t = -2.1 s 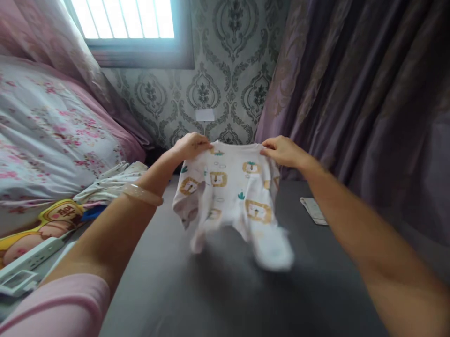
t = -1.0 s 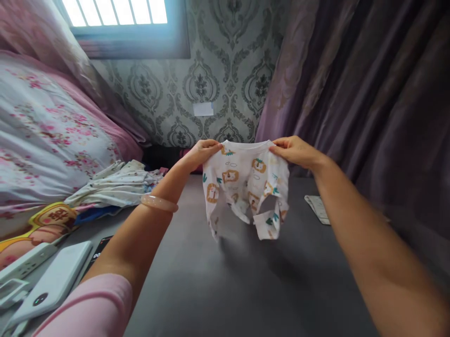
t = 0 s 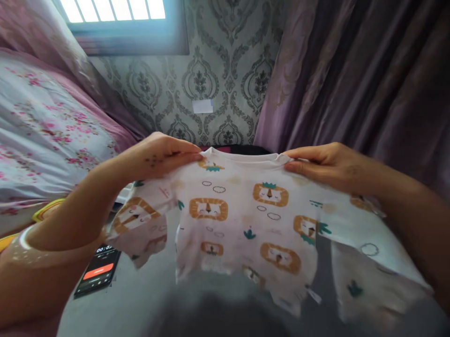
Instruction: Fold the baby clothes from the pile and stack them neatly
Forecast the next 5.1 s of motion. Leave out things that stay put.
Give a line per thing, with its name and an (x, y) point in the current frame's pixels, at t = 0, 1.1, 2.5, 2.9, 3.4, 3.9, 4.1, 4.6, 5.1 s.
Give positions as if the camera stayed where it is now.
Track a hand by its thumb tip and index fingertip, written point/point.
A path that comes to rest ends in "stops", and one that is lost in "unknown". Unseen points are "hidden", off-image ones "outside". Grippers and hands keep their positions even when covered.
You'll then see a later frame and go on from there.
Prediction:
white long-sleeve baby shirt with lion print: (243, 217) (239, 237) (243, 234) (245, 234) (244, 237) (245, 237) stops
left hand: (196, 161)/(199, 159) (222, 195)/(220, 197) (244, 202)/(248, 201) (253, 207)/(260, 204) (268, 213)/(262, 202) (267, 199)/(267, 201) stops
right hand: (287, 168)/(274, 162) (254, 198)/(252, 199) (296, 235)/(307, 248) (301, 240)/(296, 233) (334, 240)/(318, 229) (327, 229)/(331, 230) (331, 222)/(334, 220) (321, 214)/(321, 209) (277, 222)/(271, 223)

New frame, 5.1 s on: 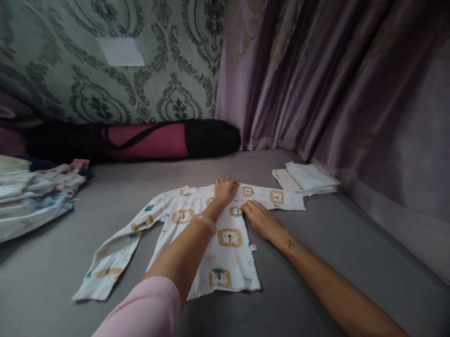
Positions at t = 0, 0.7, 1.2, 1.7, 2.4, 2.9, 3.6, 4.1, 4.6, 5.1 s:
white long-sleeve baby shirt with lion print: (217, 235) (217, 237) (214, 233) (206, 234) (207, 228) (212, 225) stops
left hand: (238, 184)/(237, 186) (245, 189)/(243, 189) (232, 197)/(233, 188) (98, 256)/(91, 250) (88, 259)/(85, 258) (56, 244)/(73, 241) (67, 215)/(62, 216) (74, 215)/(67, 219) (86, 207)/(84, 197) (157, 203)/(149, 196)
right hand: (248, 213)/(242, 214) (258, 202)/(260, 191) (266, 200)/(269, 190) (224, 187)/(221, 180) (168, 199)/(170, 192) (163, 206)/(167, 192) stops

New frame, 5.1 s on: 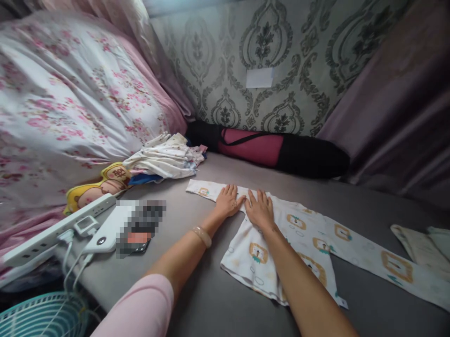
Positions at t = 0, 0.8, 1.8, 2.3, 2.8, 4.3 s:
white long-sleeve baby shirt with lion print: (285, 243) (283, 242) (282, 251) (285, 254) (285, 254) (290, 260)
left hand: (243, 197)/(236, 188) (207, 188)/(203, 180) (232, 262)/(221, 264) (228, 257)/(220, 248) (222, 258)/(219, 249) (257, 293)/(258, 302)
right hand: (247, 201)/(249, 191) (245, 200)/(249, 191) (329, 326)/outside (349, 334)/(346, 333) (352, 336)/outside unknown

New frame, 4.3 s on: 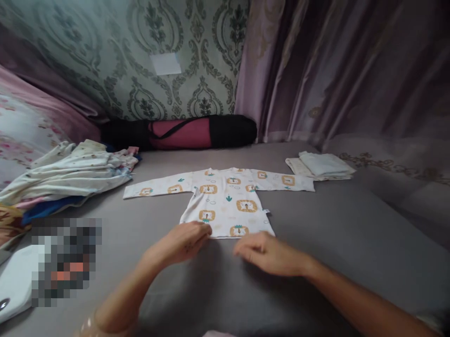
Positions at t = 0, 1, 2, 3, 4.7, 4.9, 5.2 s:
left hand: (208, 234)/(212, 241) (260, 184)/(259, 185) (190, 193)/(190, 194) (192, 227)/(190, 219) unknown

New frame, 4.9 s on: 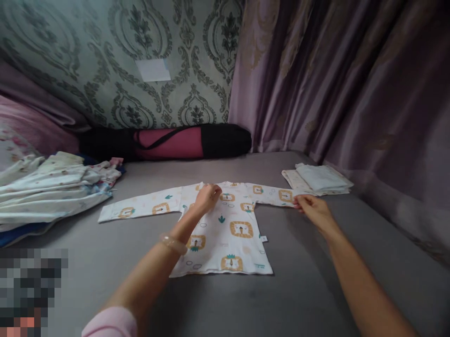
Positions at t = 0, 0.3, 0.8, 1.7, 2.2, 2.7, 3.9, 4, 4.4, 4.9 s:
left hand: (219, 192)/(221, 195) (228, 184)/(226, 186) (227, 182)/(226, 182) (256, 199)/(249, 186) (261, 205)/(248, 185) (257, 206)/(254, 191) (195, 183)/(197, 186) (198, 188)/(193, 184) (196, 194)/(199, 188) (204, 198)/(207, 185)
right hand: (294, 194)/(292, 200) (303, 196)/(301, 198) unknown

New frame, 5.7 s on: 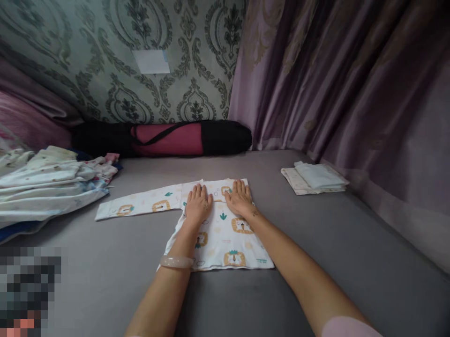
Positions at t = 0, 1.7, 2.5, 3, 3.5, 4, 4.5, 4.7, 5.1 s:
left hand: (210, 196)/(204, 187) (115, 210)/(95, 218) (107, 187)/(102, 187) (161, 163)/(161, 159) (222, 179)/(216, 170) (172, 184)/(171, 177) (195, 195)/(198, 184) (194, 195)/(199, 185) (191, 196)/(195, 187)
right hand: (226, 193)/(236, 182) (179, 196)/(183, 185) (175, 198)/(179, 187) (183, 193)/(182, 182) (238, 173)/(222, 182) (234, 186)/(232, 179) (239, 188)/(236, 182) (242, 186)/(241, 182) (246, 187)/(248, 180)

